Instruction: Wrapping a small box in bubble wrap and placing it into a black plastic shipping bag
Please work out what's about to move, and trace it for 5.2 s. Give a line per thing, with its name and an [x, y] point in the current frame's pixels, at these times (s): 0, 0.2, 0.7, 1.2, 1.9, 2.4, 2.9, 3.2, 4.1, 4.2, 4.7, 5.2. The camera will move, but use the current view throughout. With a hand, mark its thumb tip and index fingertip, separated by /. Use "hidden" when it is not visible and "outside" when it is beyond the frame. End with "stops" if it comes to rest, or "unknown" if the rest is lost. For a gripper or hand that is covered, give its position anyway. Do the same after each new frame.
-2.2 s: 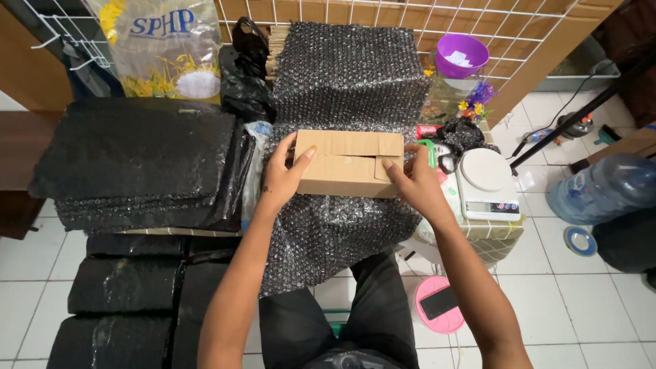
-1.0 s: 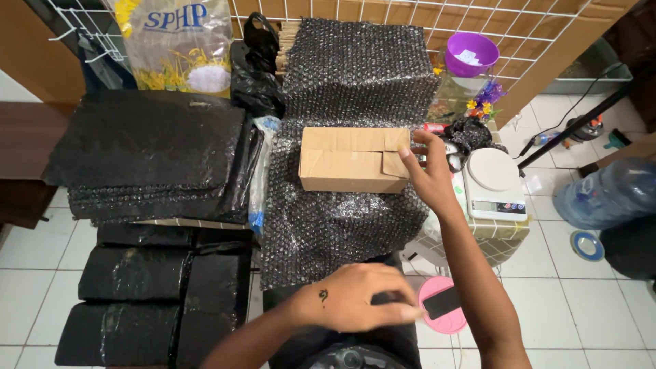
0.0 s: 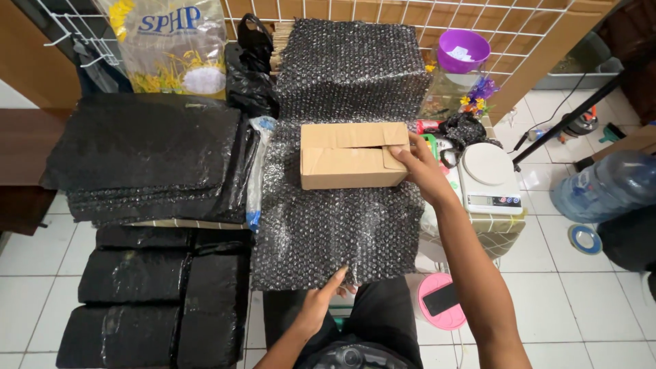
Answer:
left hand: [343, 273]/[352, 275] [345, 272]/[354, 278] [348, 272]/[354, 274] [349, 270]/[358, 276] [355, 255]/[364, 264] [358, 224]/[381, 235] [357, 277]/[365, 271] [363, 265]/[367, 258] [361, 266]/[376, 275] [362, 266]/[378, 275] [359, 263]/[374, 271] [354, 238]/[362, 229]
right hand: [396, 149]/[397, 134] [397, 150]/[400, 134] [403, 152]/[407, 135] [407, 151]/[412, 135] [408, 152]/[417, 137] [395, 182]/[404, 149] [370, 189]/[374, 135] [367, 186]/[369, 136] [371, 186]/[366, 140] [375, 187]/[367, 140] [378, 191]/[385, 144] [379, 252]/[387, 209]

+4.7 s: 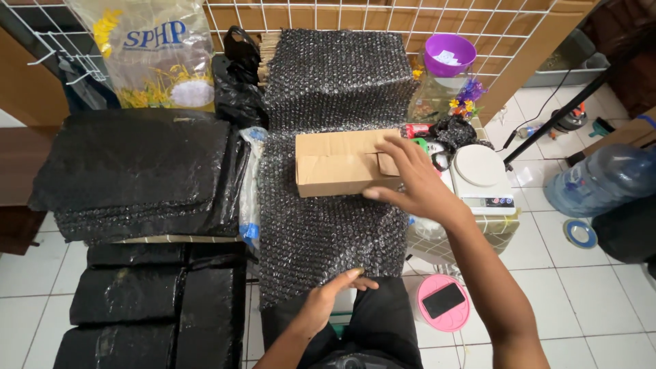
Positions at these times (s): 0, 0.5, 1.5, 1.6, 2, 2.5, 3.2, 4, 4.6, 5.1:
long black bubble wrap sheet: [333, 205] [335, 203] [345, 143] [345, 142] [340, 139] [343, 139] stops
left hand: [355, 271]/[370, 279] [349, 246]/[357, 237] [322, 162]/[315, 147] [322, 161]/[319, 144] [369, 141]/[352, 123] [359, 136]/[348, 132] [361, 137]/[349, 134] [362, 133]/[350, 133] [373, 149]/[372, 132] [376, 148]/[369, 130]
right hand: [371, 199]/[376, 151] [374, 259]/[381, 216] [410, 134]/[411, 131] [407, 134]/[409, 132] [408, 133]/[411, 135] [412, 127]/[422, 134] [368, 133]/[376, 133] [371, 127]/[380, 132] [375, 127]/[380, 132] [415, 152]/[431, 119]

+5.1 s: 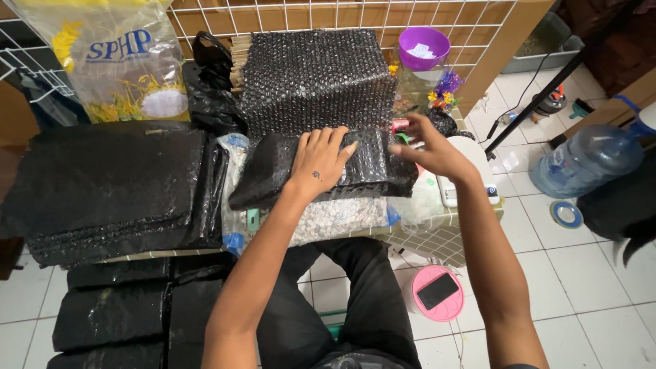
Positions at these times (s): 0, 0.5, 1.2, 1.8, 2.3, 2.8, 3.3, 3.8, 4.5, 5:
left hand: [352, 148]/[345, 131] [347, 143]/[344, 127] [335, 151]/[343, 139] [347, 157]/[357, 145] [346, 157]/[352, 145] [345, 156]/[350, 143] [349, 159]/[353, 144] [354, 155]/[357, 142] [361, 131]/[357, 118] [362, 123]/[360, 108]
right hand: [391, 150]/[405, 116] [388, 153]/[390, 145] [371, 140]/[367, 133] [364, 142]/[367, 118] [397, 175]/[390, 168] [397, 164]/[389, 155] [386, 165]/[386, 153] [358, 168]/[363, 145] [376, 144]/[374, 143] [376, 141]/[377, 138]

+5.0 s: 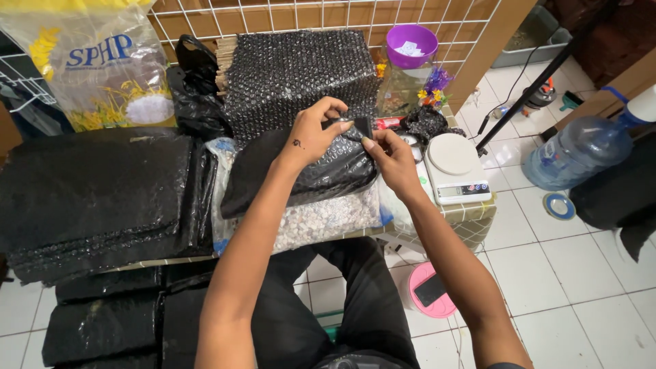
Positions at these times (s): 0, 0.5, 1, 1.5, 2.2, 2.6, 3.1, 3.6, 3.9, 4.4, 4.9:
long black bubble wrap sheet: [305, 141] [304, 141] [305, 142] [301, 144] [304, 146] [304, 146] [303, 148] [302, 153] [302, 156] [306, 160] [307, 163]
left hand: [349, 125]/[347, 109] [349, 124]/[348, 110] [348, 131]/[337, 121] [358, 148]/[352, 135] [358, 159]/[358, 136] [357, 169]/[352, 141] [338, 149]/[329, 125] [257, 181]/[253, 175] [253, 210]/[252, 204] [251, 205]/[244, 194] [250, 226]/[240, 194]
right hand: [364, 141]/[365, 139] [367, 138]/[368, 136] [364, 141]/[370, 130] [368, 139]/[365, 132] [368, 143]/[368, 136] [353, 123]/[356, 118] [311, 90]/[301, 111] [291, 127]/[308, 140] [294, 123]/[310, 137] [290, 138]/[311, 144] [283, 160]/[297, 157]

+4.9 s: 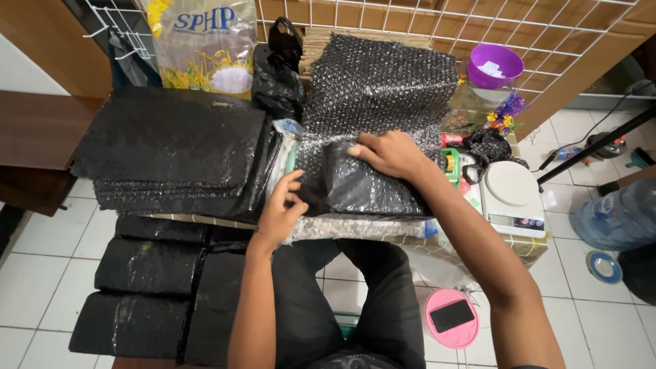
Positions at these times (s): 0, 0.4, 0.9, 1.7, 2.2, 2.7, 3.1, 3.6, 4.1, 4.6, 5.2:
left hand: [305, 204]/[301, 173] [304, 207]/[298, 173] [303, 204]/[299, 174] [301, 187]/[298, 164] [303, 192]/[306, 162] [319, 188]/[325, 168] [325, 175]/[321, 163] [325, 179]/[316, 156] [334, 171]/[332, 154] [323, 182]/[326, 159] [333, 179]/[338, 168]
right hand: [353, 149]/[363, 150] [343, 158]/[361, 161] [345, 158]/[354, 161] [341, 162]/[342, 158] [344, 159]/[340, 153] [347, 157]/[346, 155] [344, 155]/[342, 154] [342, 156]/[343, 154] [344, 154]/[344, 150] [344, 152]/[347, 149] [354, 157]/[355, 150]

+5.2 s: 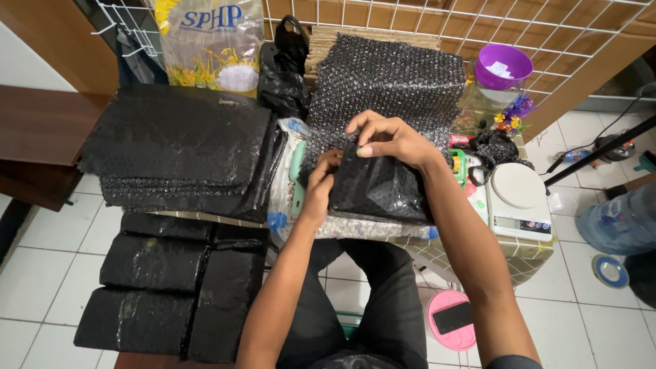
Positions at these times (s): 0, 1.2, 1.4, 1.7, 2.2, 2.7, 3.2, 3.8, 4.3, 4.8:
left hand: [338, 176]/[344, 166] [334, 170]/[339, 147] [351, 172]/[338, 143] [348, 170]/[344, 145] [345, 170]/[347, 145] [344, 172]/[317, 132] [342, 172]/[322, 134] [343, 171]/[324, 135] [339, 172]/[318, 133] [322, 186]/[316, 185]
right hand: [360, 154]/[361, 148] [350, 147]/[345, 130] [346, 149]/[342, 137] [346, 145]/[343, 146] [342, 160]/[338, 156] [338, 166]/[333, 161] [338, 167]/[334, 164] [336, 166]/[330, 161] [338, 166]/[336, 168] [339, 165]/[335, 168]

